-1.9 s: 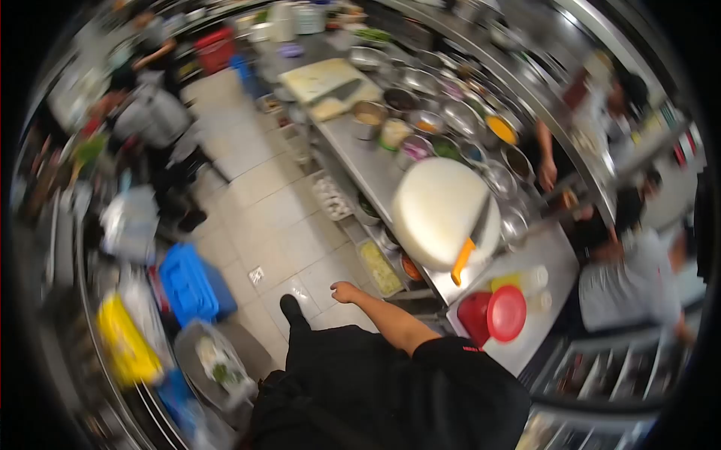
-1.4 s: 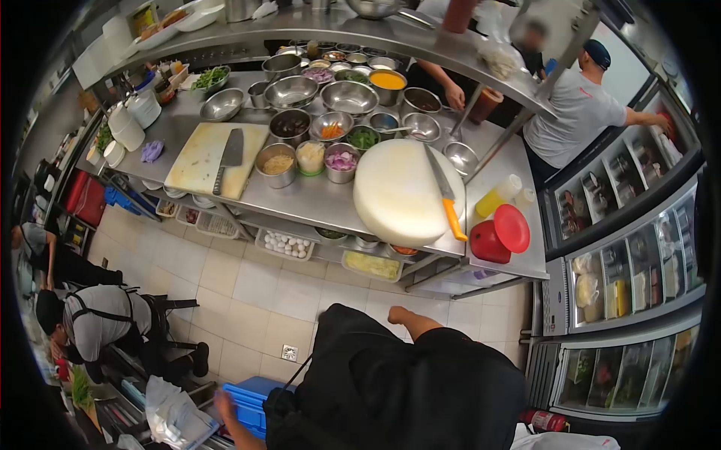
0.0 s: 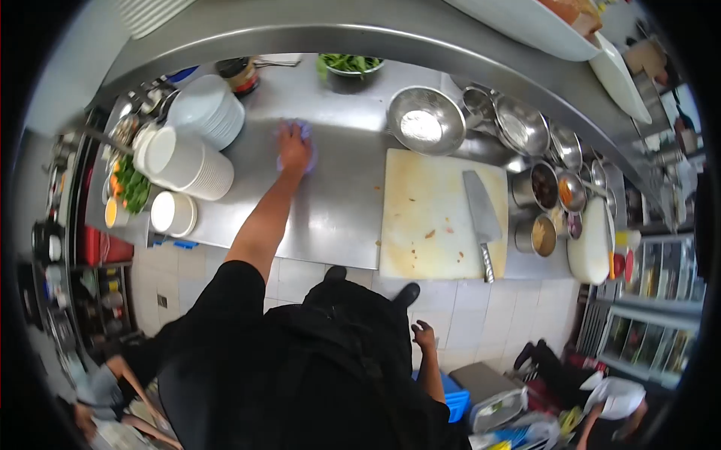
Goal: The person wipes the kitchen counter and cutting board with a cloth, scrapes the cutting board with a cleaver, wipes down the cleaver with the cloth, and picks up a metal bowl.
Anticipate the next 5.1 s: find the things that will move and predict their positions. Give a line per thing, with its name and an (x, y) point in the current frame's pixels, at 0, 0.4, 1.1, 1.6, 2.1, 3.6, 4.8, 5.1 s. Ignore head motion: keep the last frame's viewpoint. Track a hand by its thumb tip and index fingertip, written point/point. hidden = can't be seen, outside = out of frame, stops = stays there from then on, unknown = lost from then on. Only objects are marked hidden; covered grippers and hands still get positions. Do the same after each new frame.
purple cloth: (296, 145) (361, 183) (339, 272) (304, 204) (282, 203) (259, 164) (352, 212) (357, 294)
left hand: (307, 140)/(297, 124) (363, 187)/(379, 180) (335, 265)/(343, 257) (313, 217)/(317, 202) (277, 201)/(270, 190) (264, 159)/(247, 150) (351, 224)/(368, 221) (347, 287)/(363, 285)
right hand: (413, 325)/(418, 320) (379, 301)/(383, 298) (383, 283)/(370, 274) (392, 307)/(380, 301) (395, 305)/(383, 301) (387, 300)/(374, 294) (394, 304)/(381, 293) (376, 299)/(364, 293)

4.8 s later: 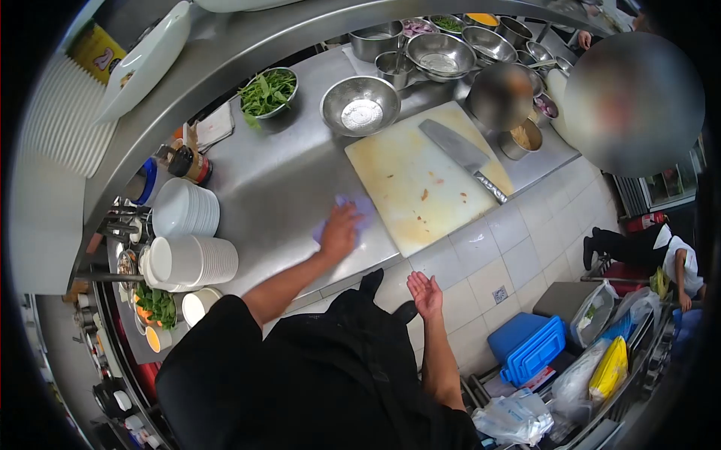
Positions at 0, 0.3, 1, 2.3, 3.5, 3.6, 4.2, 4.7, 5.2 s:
purple cloth: (348, 219) (395, 289) (254, 168) (322, 265) (316, 241) (315, 239) (316, 234) (321, 232) (322, 233)
left hand: (351, 228)/(363, 216) (379, 283)/(392, 273) (264, 162)/(245, 159) (318, 252)/(313, 243) (313, 240)/(303, 230) (313, 237)/(303, 227) (314, 234)/(303, 225) (330, 231)/(306, 227) (331, 230)/(308, 229)
right hand: (434, 275)/(417, 273) (416, 280)/(401, 281) (449, 285)/(433, 281) (546, 364)/(547, 360) (452, 253)/(452, 244) (464, 222)/(463, 216) (481, 182)/(483, 170) (474, 187)/(463, 153) (468, 174)/(463, 155)

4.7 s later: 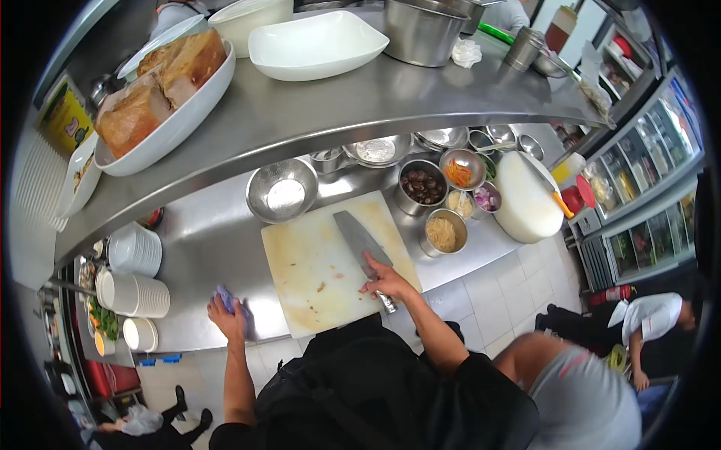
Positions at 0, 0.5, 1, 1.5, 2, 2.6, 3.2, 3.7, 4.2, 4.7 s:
steel cleaver with patterned metal handle: (365, 250) (365, 249) (364, 249) (368, 254) (402, 268) (373, 265) (404, 265) (433, 262) (385, 244) (339, 233)
left hand: (236, 302)/(217, 294) (235, 302)/(218, 297) (236, 305)/(219, 299) (245, 304)/(225, 298) (247, 306)/(230, 301) stops
right hand: (367, 289)/(366, 252) (363, 276)/(366, 254) (365, 278)/(366, 255) (374, 279)/(372, 253) (419, 288)/(409, 272) (384, 288)/(376, 275) (413, 284)/(403, 273) (438, 277)/(427, 265) (402, 261)/(390, 251) (354, 247)/(346, 241)

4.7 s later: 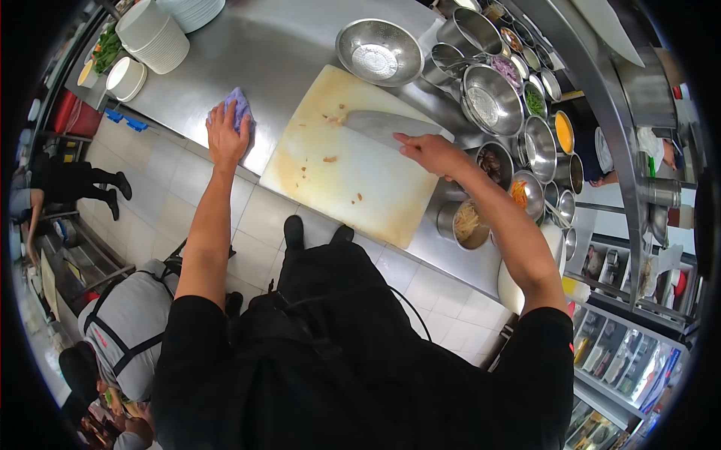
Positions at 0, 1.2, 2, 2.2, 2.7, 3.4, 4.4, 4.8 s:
steel cleaver with patterned metal handle: (399, 132) (394, 121) (423, 130) (467, 182) (423, 137) (405, 166) (401, 239) (359, 151)
right hand: (408, 155)/(403, 143) (413, 147)/(408, 136) (433, 153)/(428, 145) (470, 205)/(468, 193) (426, 159)/(421, 147) (405, 190)/(404, 176) (402, 265)/(407, 247) (364, 183)/(370, 167)

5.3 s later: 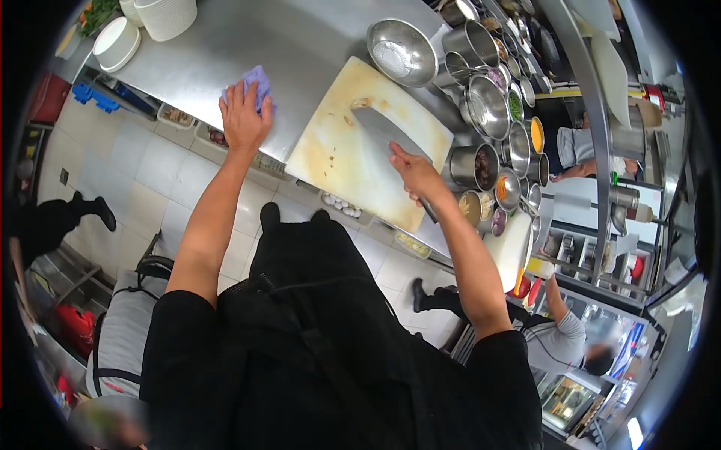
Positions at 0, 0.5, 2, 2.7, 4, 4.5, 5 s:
purple cloth: (252, 89) (255, 91) (256, 90) (257, 96) (248, 106) stops
steel cleaver with patterned metal handle: (389, 137) (395, 171) (396, 210) stops
left hand: (267, 98)/(254, 83) (268, 99)/(257, 81) (270, 99)/(258, 83) (261, 113)/(258, 85) (227, 90)/(220, 73) (230, 84)/(218, 70) (229, 85)/(218, 73)
right hand: (394, 166)/(394, 155) (390, 194)/(391, 178) (380, 237)/(390, 222) (371, 229)/(384, 219) stops

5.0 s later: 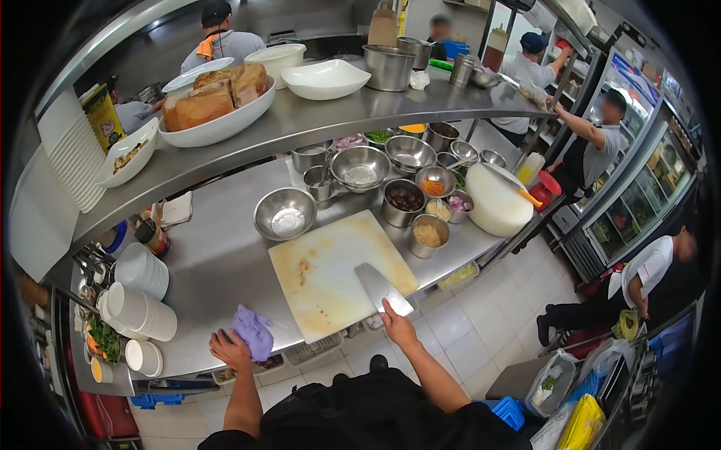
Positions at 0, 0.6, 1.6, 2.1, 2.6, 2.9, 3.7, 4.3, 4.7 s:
steel cleaver with patterned metal handle: (384, 291) (385, 295) (367, 306) (380, 311) (381, 312) (381, 313) (380, 314) (378, 320) (378, 322)
right hand: (381, 315)/(385, 300) (384, 321)/(387, 306) (372, 324)/(371, 310) (383, 333)/(383, 318) unknown

